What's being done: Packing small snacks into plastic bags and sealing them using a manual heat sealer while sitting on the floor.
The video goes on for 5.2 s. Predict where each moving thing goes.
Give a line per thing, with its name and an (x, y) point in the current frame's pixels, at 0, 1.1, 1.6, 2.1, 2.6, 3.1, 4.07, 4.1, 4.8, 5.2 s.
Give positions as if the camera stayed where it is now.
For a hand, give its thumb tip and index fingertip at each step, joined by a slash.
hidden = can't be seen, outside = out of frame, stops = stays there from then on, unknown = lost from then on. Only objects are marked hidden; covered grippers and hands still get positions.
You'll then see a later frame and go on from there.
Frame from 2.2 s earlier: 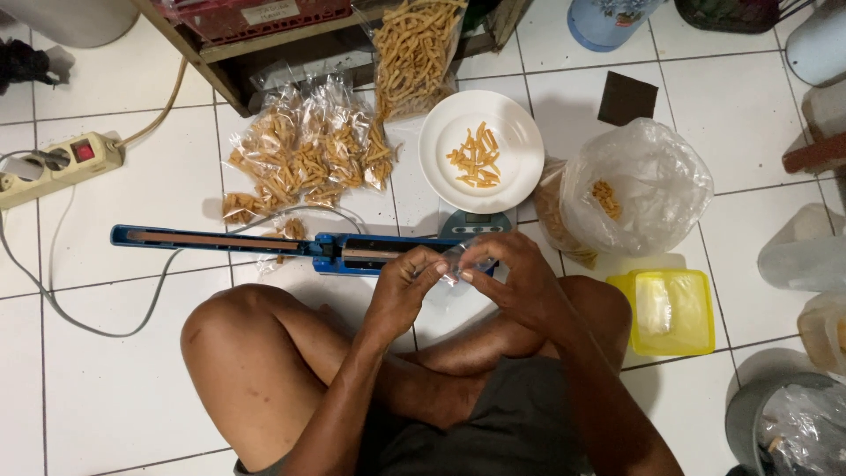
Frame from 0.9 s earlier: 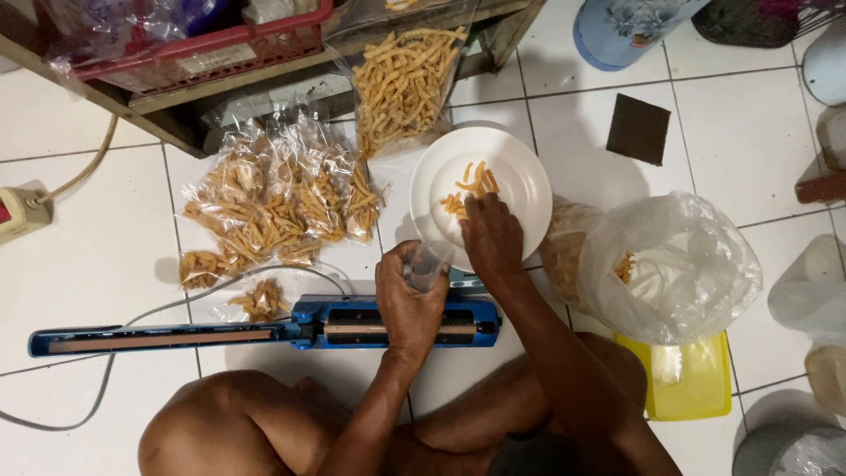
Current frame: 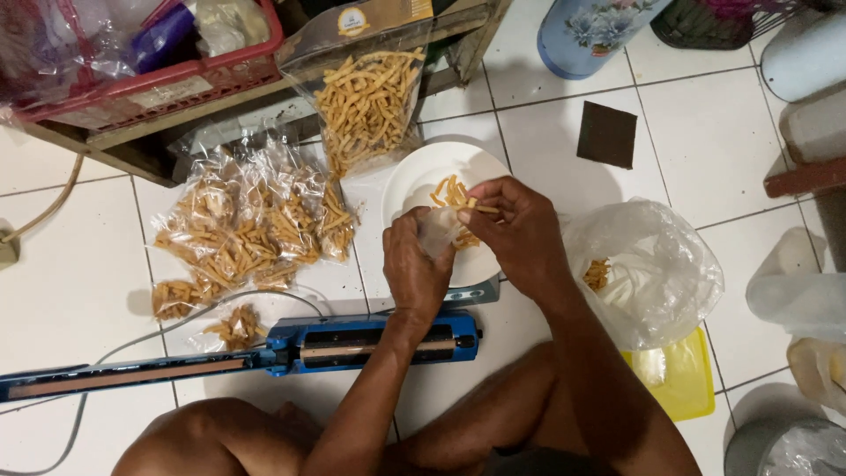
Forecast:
small clear plastic bag: (438, 230) (445, 234) (433, 250) (420, 258) (401, 259) (401, 254) (432, 247) (433, 247) (445, 233) (439, 243)
portion of yellow snack sticks: (463, 205) (443, 199) (443, 199) (443, 199) (434, 201) (427, 206) (479, 235) (480, 235) (439, 240) (439, 245)
left hand: (448, 243)/(425, 212) (464, 243)/(421, 205) (404, 235)/(419, 233) (390, 242)/(403, 236) (370, 247)/(380, 242) (372, 241)/(384, 237) (388, 226)/(404, 229) (390, 226)/(407, 229) (410, 224)/(425, 228) (413, 222)/(432, 216)
right hand: (465, 212)/(469, 196) (469, 236)/(457, 234) (449, 265)/(436, 263) (438, 275)/(437, 269) (429, 212)/(457, 184) (442, 225)/(443, 209) (479, 237)/(471, 223) (479, 237)/(471, 225) (480, 237)/(467, 220) (464, 247)/(454, 247)

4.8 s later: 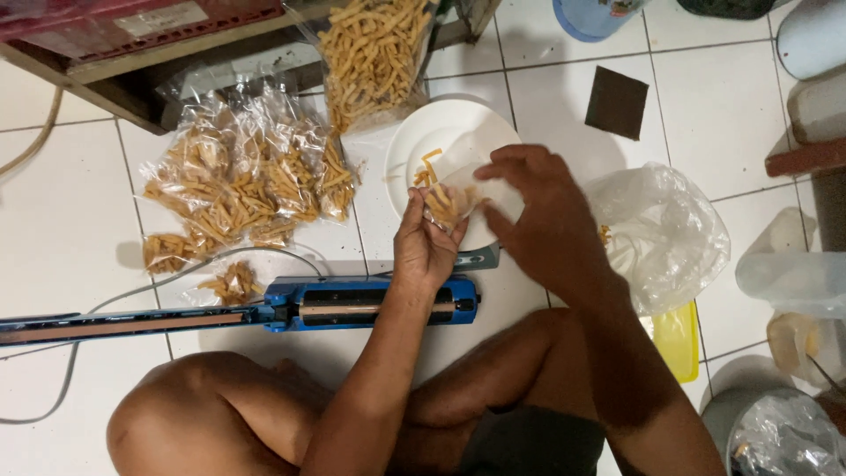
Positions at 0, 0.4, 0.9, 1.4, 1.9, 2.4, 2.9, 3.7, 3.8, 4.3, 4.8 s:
small clear plastic bag: (449, 196) (446, 204) (402, 198) (416, 203) (418, 201) (418, 199) (434, 195) (458, 196) (458, 196) (458, 196) (432, 220)
portion of yellow snack sticks: (444, 202) (444, 207) (396, 205) (406, 207) (406, 210) (405, 206) (422, 201) (454, 203) (454, 203) (452, 200) (429, 226)
left hand: (415, 186)/(429, 190) (418, 182)/(438, 178) (364, 189)/(377, 185) (380, 193)/(390, 190) (380, 192)/(387, 191) (380, 188)/(387, 188) (395, 181)/(404, 182) (426, 182)/(440, 180) (427, 182)/(441, 179) (427, 182)/(441, 178) (401, 205)/(418, 193)
right hand: (491, 197)/(479, 180) (473, 208)/(463, 207) (461, 214)/(457, 182) (455, 199)/(460, 189) (464, 181)/(468, 180) (474, 160)/(473, 159) (485, 178)/(483, 173) (503, 187)/(483, 163) (501, 188)/(480, 161) (501, 206)/(491, 187) (456, 203)/(441, 193)

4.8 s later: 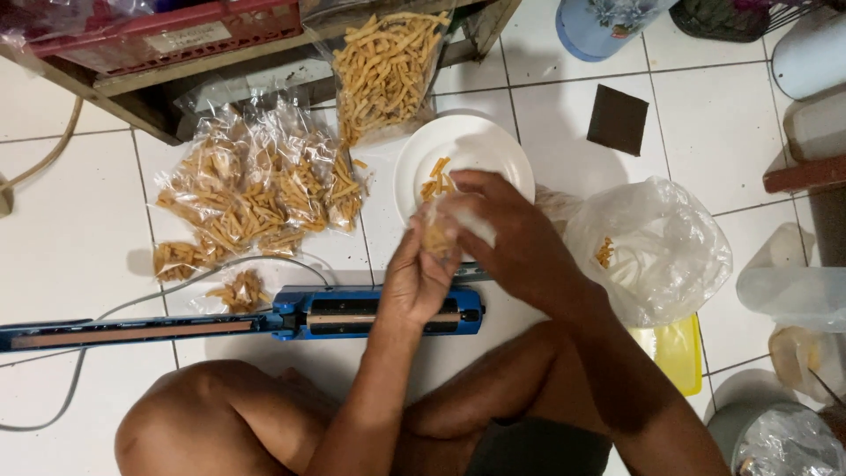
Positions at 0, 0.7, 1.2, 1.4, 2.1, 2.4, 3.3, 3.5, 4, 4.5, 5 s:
small clear plastic bag: (443, 227) (400, 229) (417, 213) (438, 213) (461, 211) (462, 214) (399, 221) (396, 225) (404, 228) (433, 226) (445, 217)
portion of yellow snack sticks: (439, 234) (397, 233) (412, 217) (432, 219) (456, 214) (457, 218) (398, 225) (395, 228) (401, 230) (426, 228) (443, 221)
left hand: (411, 213)/(427, 202) (374, 222)/(389, 213) (385, 200)/(400, 198) (406, 200)/(423, 198) (433, 194)/(450, 191) (434, 198)/(451, 197) (370, 212)/(384, 203) (365, 217)/(379, 208) (375, 214)/(385, 209) (400, 208)/(412, 208) (414, 205)/(428, 204)
right hand: (468, 211)/(454, 201) (444, 207)/(443, 197) (482, 166)/(484, 161) (491, 163)/(496, 150) (506, 214)/(487, 183) (506, 209)/(493, 193) (453, 203)/(454, 165) (438, 207)/(434, 174) (445, 204)/(450, 200) (492, 216)/(496, 219) (491, 193)/(477, 186)

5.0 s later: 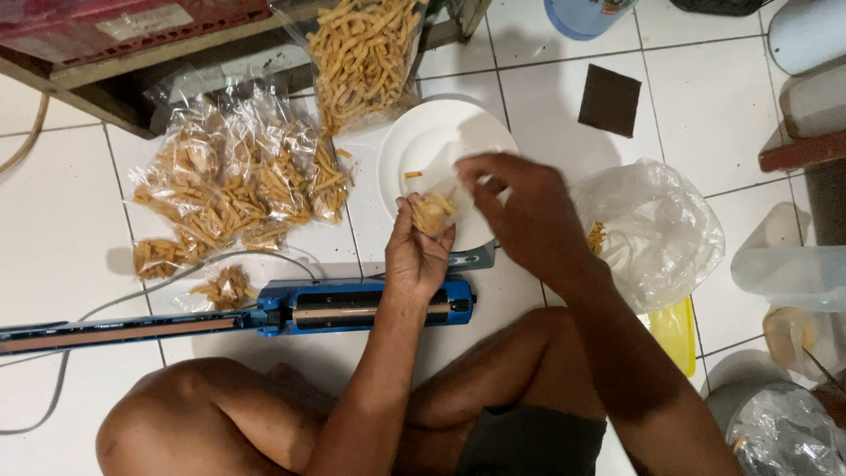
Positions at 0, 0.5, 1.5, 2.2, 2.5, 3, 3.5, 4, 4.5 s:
small clear plastic bag: (434, 209) (380, 218) (392, 221) (396, 224) (397, 225) (399, 227) (402, 227) (424, 215) (419, 209)
portion of yellow snack sticks: (431, 213) (379, 221) (389, 225) (395, 228) (394, 229) (396, 231) (399, 231) (418, 218) (417, 214)
left hand: (400, 198)/(415, 196) (348, 210)/(364, 204) (358, 213)/(373, 208) (364, 215)/(380, 211) (366, 218)/(380, 212) (368, 218)/(382, 212) (372, 214)/(384, 209) (386, 202)/(402, 202) (385, 200)/(402, 198)
right hand: (476, 184)/(462, 177) (435, 204)/(432, 184) (451, 222)/(438, 178) (453, 215)/(436, 187) (445, 215)/(446, 179) (440, 207)/(439, 202) (443, 198)/(446, 197) (468, 202)/(471, 203) (472, 177)/(467, 178)

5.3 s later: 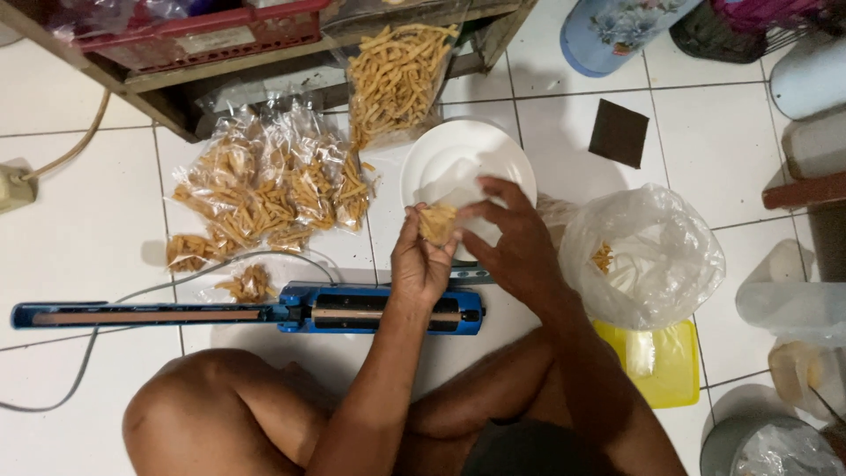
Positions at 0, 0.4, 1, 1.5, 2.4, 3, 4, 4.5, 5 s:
small clear plastic bag: (439, 219) (451, 190) (434, 383) (415, 429) (402, 381) (388, 350) stops
blue heat sealer: (332, 309) (332, 309) (332, 309) (332, 309) (332, 309) (332, 309) (366, 333) (378, 316) (383, 307)
portion of yellow snack sticks: (438, 222) (448, 195) (431, 388) (413, 439) (403, 392) (390, 361) stops
left hand: (409, 206)/(423, 204) (402, 234)/(383, 201) (447, 394)/(450, 365) (402, 406)/(411, 386) (382, 372)/(396, 373) (367, 334)/(376, 337) (364, 327)/(372, 330) stops
right hand: (462, 220)/(463, 204) (465, 211)/(461, 213) (458, 394)/(450, 386) (427, 427)/(423, 416) (415, 365)/(415, 361) (400, 322)/(405, 318) (422, 336)/(428, 307) (436, 290)/(439, 286) (429, 286)/(442, 290)

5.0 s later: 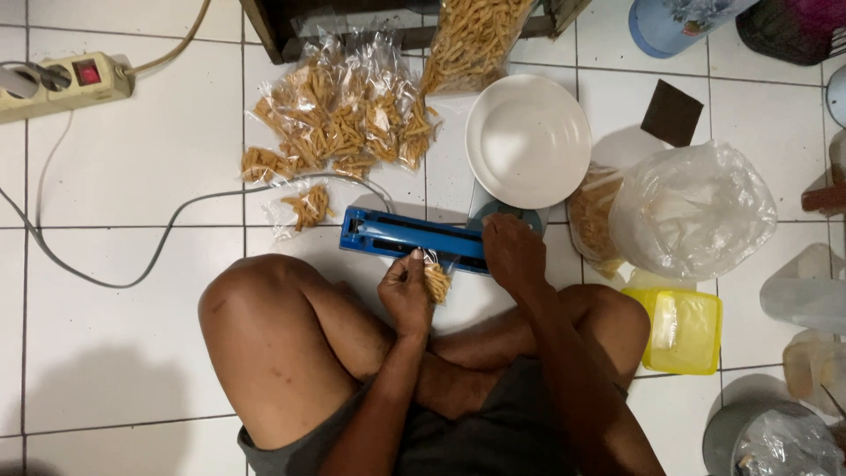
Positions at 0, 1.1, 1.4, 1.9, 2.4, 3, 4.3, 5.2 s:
small clear plastic bag: (435, 276) (435, 276) (435, 277) (435, 277) (442, 253) (452, 222) hidden hidden
blue heat sealer: (430, 242) (424, 245) (424, 244) (436, 245) (394, 236) (377, 236) stops
portion of yellow snack sticks: (435, 282) (435, 281) (435, 281) (437, 284) (443, 262) (452, 234) hidden hidden
large translucent plastic bag: (693, 212) (693, 212) (693, 212) (693, 212) (693, 212) (693, 212) (685, 225) (682, 253)
left hand: (416, 252)/(425, 259) (414, 254)/(424, 257) (415, 254)/(425, 257) (423, 257)/(425, 258) (427, 253)/(428, 248) (418, 230)/(402, 214) (647, 235)/(629, 175) (672, 253)/(627, 207)
right hand: (481, 223)/(490, 231) (480, 221)/(486, 222) (480, 223)/(487, 223) (505, 222)/(511, 245) (433, 262)/(406, 216) (443, 232)/(450, 224) (641, 203)/(635, 194) (585, 210)/(586, 200)

